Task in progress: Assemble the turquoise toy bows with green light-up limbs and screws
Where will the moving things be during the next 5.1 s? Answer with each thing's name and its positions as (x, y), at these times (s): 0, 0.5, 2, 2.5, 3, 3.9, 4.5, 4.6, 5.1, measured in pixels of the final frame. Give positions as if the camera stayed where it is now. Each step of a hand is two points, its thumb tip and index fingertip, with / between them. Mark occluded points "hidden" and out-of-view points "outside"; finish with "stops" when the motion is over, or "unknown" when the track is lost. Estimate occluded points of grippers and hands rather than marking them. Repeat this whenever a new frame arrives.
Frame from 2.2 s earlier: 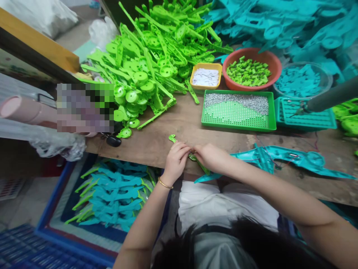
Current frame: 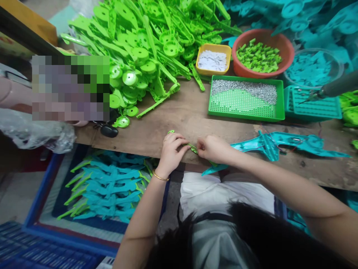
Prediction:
right hand: (200, 150)/(199, 152) (200, 147)/(199, 149) (197, 145)/(196, 149) (194, 148)/(193, 148) (200, 150)/(198, 151) (199, 149)/(198, 148) (196, 151)/(195, 148) (196, 152)/(195, 148) (210, 165)/(202, 158)

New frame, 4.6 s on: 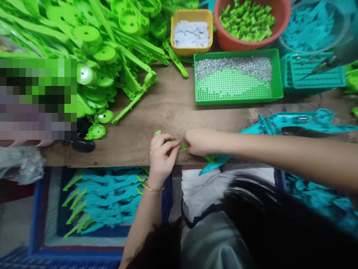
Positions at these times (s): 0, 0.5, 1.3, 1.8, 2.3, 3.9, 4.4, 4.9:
turquoise bow body: (267, 124) (267, 124) (267, 124) (267, 124) (275, 125) stops
green limb half with wire channel: (184, 146) (188, 149) (189, 148) (193, 148) (192, 146) (196, 144) stops
left hand: (179, 145)/(180, 145) (178, 145)/(180, 144) (192, 162)/(201, 153) (204, 159)/(208, 152) (233, 157)/(227, 143) unknown
right hand: (189, 152)/(188, 147) (207, 164)/(197, 157) (215, 143)/(216, 145) (226, 143)/(227, 145) (237, 136)/(237, 139) (329, 43)/(326, 44) outside outside/(348, 132)

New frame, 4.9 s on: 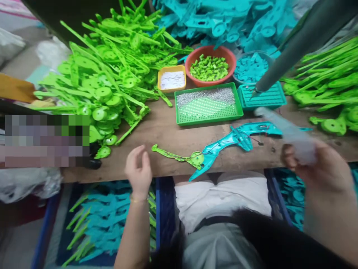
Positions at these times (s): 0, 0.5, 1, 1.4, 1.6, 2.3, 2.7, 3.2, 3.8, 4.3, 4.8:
green limb half with wire channel: (179, 158) (172, 155) (174, 157) (177, 159) (177, 159) (177, 159) (176, 160) (178, 161) (174, 160) stops
translucent curved blade: (291, 133) (167, 159) (173, 162) (175, 164) (175, 164) (174, 164) (174, 165) (175, 166) (171, 166) (171, 166) (176, 164)
green limb cover half: hidden hidden hidden hidden hidden hidden hidden (105, 102) (68, 96) (170, 141) (178, 151)
right hand: (311, 142)/(284, 139) (179, 172)/(175, 162) (185, 171)/(183, 159) (188, 168)/(187, 155) (188, 168)/(187, 155) (190, 168)/(189, 155) (191, 167)/(188, 156) (196, 165)/(193, 156) (193, 156)/(189, 145) (182, 162)/(181, 147) (195, 166)/(189, 153)

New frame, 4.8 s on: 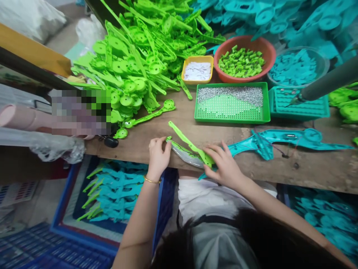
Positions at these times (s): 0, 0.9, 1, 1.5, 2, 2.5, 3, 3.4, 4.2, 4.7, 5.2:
green limb half with wire channel: (186, 151) (187, 152) (187, 152) (189, 154) (189, 153) (193, 155) (193, 154) stops
translucent curved blade: (186, 158) (186, 158) (186, 158) (193, 161) (193, 160) (194, 161) (194, 160) (194, 161) (188, 156) stops
green limb cover half: (191, 145) (201, 134) stops
left hand: (168, 141)/(165, 137) (172, 144)/(165, 138) (172, 143)/(166, 138) (198, 164)/(197, 159) (197, 164)/(196, 159) (197, 162)/(197, 158) (193, 162)/(194, 157) (199, 167)/(197, 159) (207, 169)/(204, 161) stops
right hand: (206, 163)/(203, 149) (203, 162)/(201, 159) (203, 164)/(201, 162) (208, 160)/(206, 158) (206, 155)/(206, 156) (212, 145)/(211, 136) (210, 150)/(208, 144) (206, 157)/(207, 157) (207, 154)/(205, 152) (212, 145)/(208, 138) (207, 160)/(207, 159)

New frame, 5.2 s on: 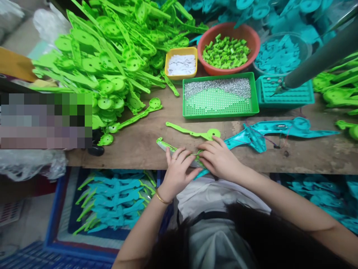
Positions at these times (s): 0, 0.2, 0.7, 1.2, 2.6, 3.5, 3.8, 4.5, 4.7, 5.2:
green limb half with wire channel: (182, 152) (182, 152) (184, 154) (183, 153) (186, 155) (186, 154) (187, 155) (175, 151) (178, 154) (181, 153)
translucent curved blade: (181, 158) (181, 157) (184, 160) (182, 158) (187, 162) (184, 159) (184, 160) (171, 153) (172, 153) (180, 159)
green limb cover half: (192, 134) (192, 134) (192, 134) (192, 134) (192, 134) (192, 134) (193, 132) (183, 147) (181, 150) (182, 142)
right hand: (200, 159)/(200, 158) (200, 159)/(198, 156) (201, 159)/(201, 158) (196, 171)/(202, 159) (197, 154)/(198, 154) (199, 152)/(197, 151) (203, 139)/(201, 131) (196, 159)/(193, 153) (195, 160)/(190, 153) (198, 152)/(192, 148)

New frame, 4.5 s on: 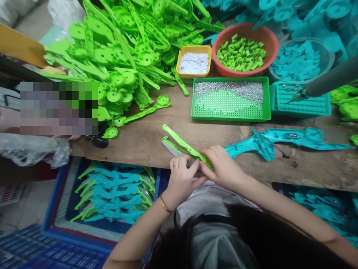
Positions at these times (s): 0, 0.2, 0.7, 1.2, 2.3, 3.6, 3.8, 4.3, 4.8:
turquoise bow body: (263, 143) (263, 143) (263, 143) (263, 143) (268, 142) (276, 141) (279, 140) (279, 139) (274, 136)
green limb half with wire channel: (180, 150) (183, 154) (186, 154) (183, 156) (182, 160) (183, 163) (174, 160) (183, 164) (182, 163)
translucent curved blade: (176, 152) (176, 153) (184, 159) (183, 159) hidden (185, 168) (178, 165) (186, 169) (194, 168)
green limb cover half: (189, 148) (186, 151) (189, 142) (184, 153) (183, 156) (183, 160) (174, 156) (183, 160) (182, 159)
left hand: (206, 176)/(199, 160) (205, 177)/(199, 161) (163, 147)/(162, 142) (161, 146)/(162, 141) (194, 163)/(184, 155) (160, 150)/(156, 147) (162, 151)/(159, 148) (183, 160)/(178, 152) (193, 162)/(189, 157)
right hand: (201, 162)/(198, 154) (200, 162)/(195, 155) (204, 154)/(198, 149) (198, 167)/(192, 157) (197, 171)/(202, 155) (192, 173)/(202, 160) (178, 164)/(177, 161) (198, 173)/(203, 165) (203, 171)/(206, 161)

